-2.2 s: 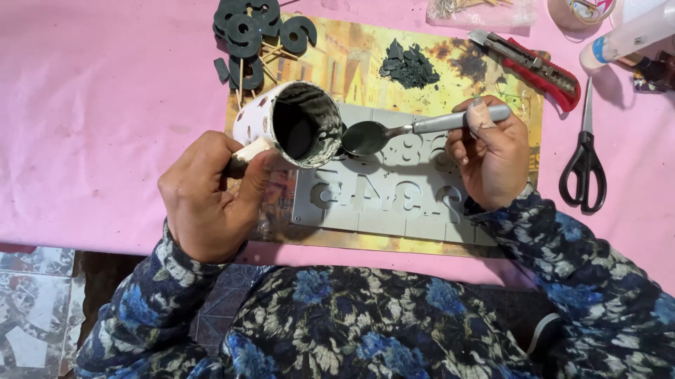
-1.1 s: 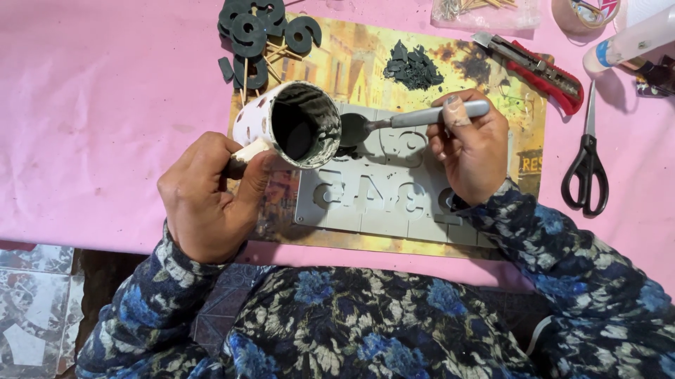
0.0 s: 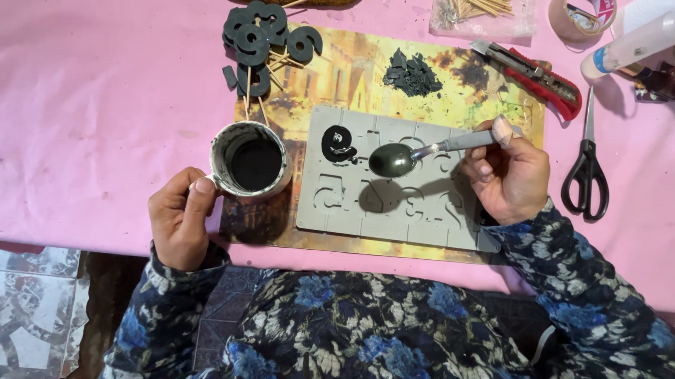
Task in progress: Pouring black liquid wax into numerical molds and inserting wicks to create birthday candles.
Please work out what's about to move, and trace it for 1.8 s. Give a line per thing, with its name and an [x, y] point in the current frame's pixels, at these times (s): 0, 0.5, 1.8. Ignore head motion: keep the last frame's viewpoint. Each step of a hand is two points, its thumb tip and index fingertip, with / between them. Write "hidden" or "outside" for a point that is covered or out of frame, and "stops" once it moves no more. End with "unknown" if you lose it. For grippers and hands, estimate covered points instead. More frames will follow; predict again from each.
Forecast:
metal spoon with gray handle: [438, 148] [444, 148] [464, 136]
glossy black number 6 candle on a stick: [251, 44] [251, 44] [336, 86]
left hand: [204, 174]/[213, 206] [181, 112]/[188, 125] [321, 20]/[321, 34]
right hand: [500, 124]/[479, 128] [502, 122]/[487, 133] [526, 112]/[509, 122]

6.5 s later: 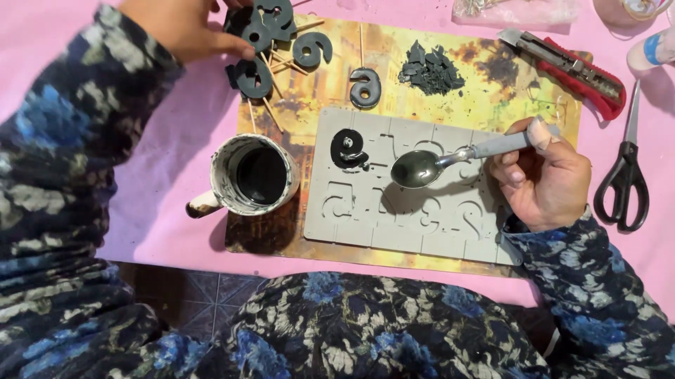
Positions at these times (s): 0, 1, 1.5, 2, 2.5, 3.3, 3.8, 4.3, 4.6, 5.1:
black number 9 candle on a stick: [312, 49] [324, 36] [323, 66] [321, 98] [340, 129] [345, 152] stops
left hand: [257, 46]/[238, 5] [299, 46]/[290, 43] unknown

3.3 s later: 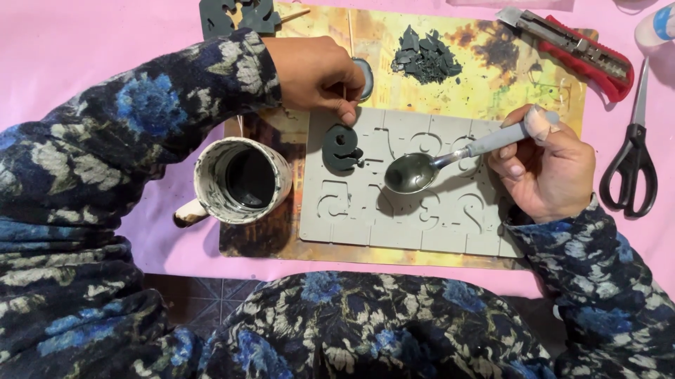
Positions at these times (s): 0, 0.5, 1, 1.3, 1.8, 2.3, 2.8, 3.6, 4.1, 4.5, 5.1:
left hand: [354, 120]/[345, 108] [354, 114]/[349, 113] [353, 121]/[349, 95] [354, 123]/[349, 88] [355, 124]/[352, 79] [327, 160]/[362, 136] [328, 159]/[362, 137] [334, 168]/[363, 148] [335, 160]/[354, 169] [340, 162]/[354, 170] [324, 151]/[351, 143]

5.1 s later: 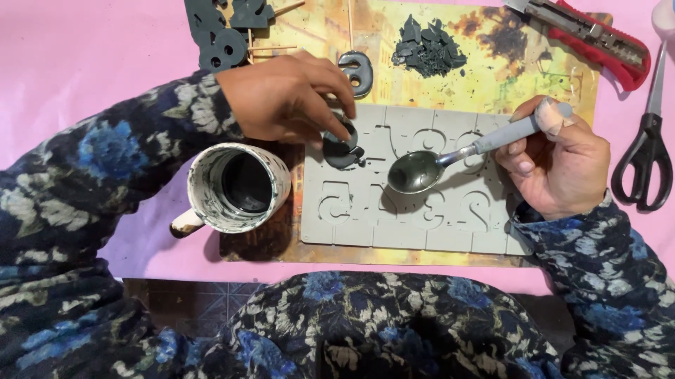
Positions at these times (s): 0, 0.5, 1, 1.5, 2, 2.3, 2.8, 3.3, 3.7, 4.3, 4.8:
white spotted mug of black wax: [238, 187] [238, 187] [238, 187] [238, 187] [238, 187] [238, 187] [238, 187] [236, 182] [273, 192] [335, 211] [331, 200]
metal spoon with gray handle: [474, 148] [473, 146] [474, 144] [474, 144] [474, 145] [474, 145] [476, 138] [471, 126] [490, 132] [420, 183] [414, 154]
black number 9 candle on a stick: [341, 145] [341, 142] [339, 143] [340, 143] [340, 143] [339, 145] [317, 151] stops
left hand: [320, 148]/[349, 139] [309, 152]/[333, 142] [308, 161]/[329, 155] [308, 161]/[328, 160] [308, 162]/[328, 159] [308, 155]/[327, 152] [146, 151]/[164, 150] [186, 214]/[228, 227] [261, 225]/[251, 231] [335, 256]/[290, 250] [320, 243]/[283, 242]
right hand: [542, 109]/[522, 118] [541, 107]/[523, 116] [544, 106]/[524, 113] [545, 105]/[523, 115] [543, 106]/[523, 114] [544, 106]/[524, 115] [552, 104]/[528, 115] [542, 96]/[524, 107] [572, 111]/[553, 111] [450, 162]/[445, 164] [484, 118]/[472, 128]

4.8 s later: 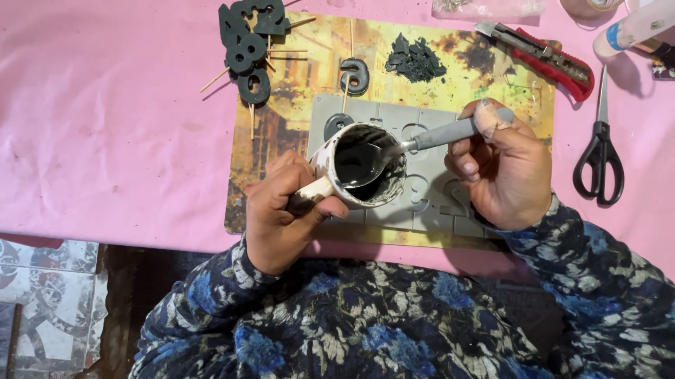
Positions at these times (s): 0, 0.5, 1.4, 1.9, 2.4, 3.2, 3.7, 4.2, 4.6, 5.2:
white spotted mug of black wax: [360, 165] [350, 157] [266, 148] [278, 151] [281, 154] [288, 158] [298, 162] [330, 172] [352, 179] [352, 171]
metal spoon with gray handle: [420, 142] [433, 130] [442, 130] [442, 130] [449, 134] [452, 116] [457, 108] [481, 127] [435, 163] [426, 145]
left hand: [346, 207]/[308, 210] [332, 202]/[299, 201] [249, 199]/[221, 207] [257, 201]/[226, 211] [263, 200]/[228, 213] [269, 205]/[234, 213] [277, 207]/[243, 212] [314, 220]/[282, 212] [346, 220]/[321, 220] [339, 211]/[295, 209]
right hand: [480, 110]/[470, 118] [502, 99]/[493, 104] [495, 108]/[490, 117] [494, 104]/[488, 115] [498, 111]/[495, 119] [490, 103]/[491, 103] [513, 88]/[507, 96] [556, 94]/[541, 103] [451, 151]/[449, 150] [487, 109]/[478, 116]

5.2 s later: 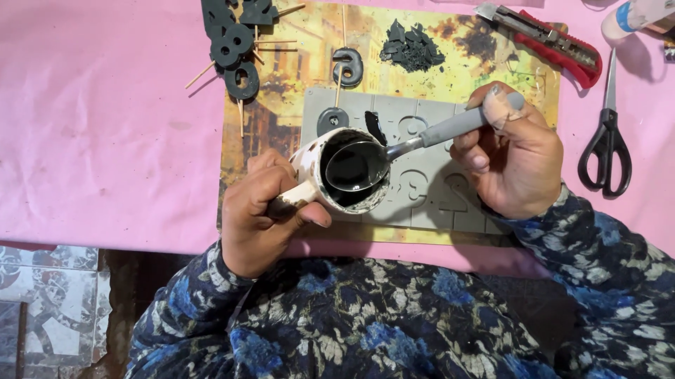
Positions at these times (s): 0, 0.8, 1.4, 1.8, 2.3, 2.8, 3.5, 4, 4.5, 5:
white spotted mug of black wax: [344, 171] [289, 160] [290, 160] [291, 160] [292, 160] [293, 162] [300, 160] [295, 160] [296, 162] [286, 157]
metal spoon with gray handle: [424, 140] [446, 108] [444, 106] [445, 104] [448, 97] [456, 99] [477, 112] [444, 116] [437, 118] [452, 121]
left hand: [332, 212]/[286, 211] [272, 209]/[237, 210] [273, 208]/[236, 213] [276, 209]/[238, 212] [277, 209]/[238, 214] [276, 211]/[240, 214] [279, 205]/[243, 207] [275, 206]/[239, 207] [276, 208]/[241, 210] [260, 207]/[233, 205]
right hand: [487, 101]/[479, 108] [501, 93]/[502, 89] [498, 82]/[500, 92] [499, 80]/[503, 90] [505, 73]/[506, 84] [514, 79]/[511, 82] [549, 80]/[535, 87] [500, 87]/[495, 100] [486, 89]/[485, 99] [505, 94]/[501, 102]

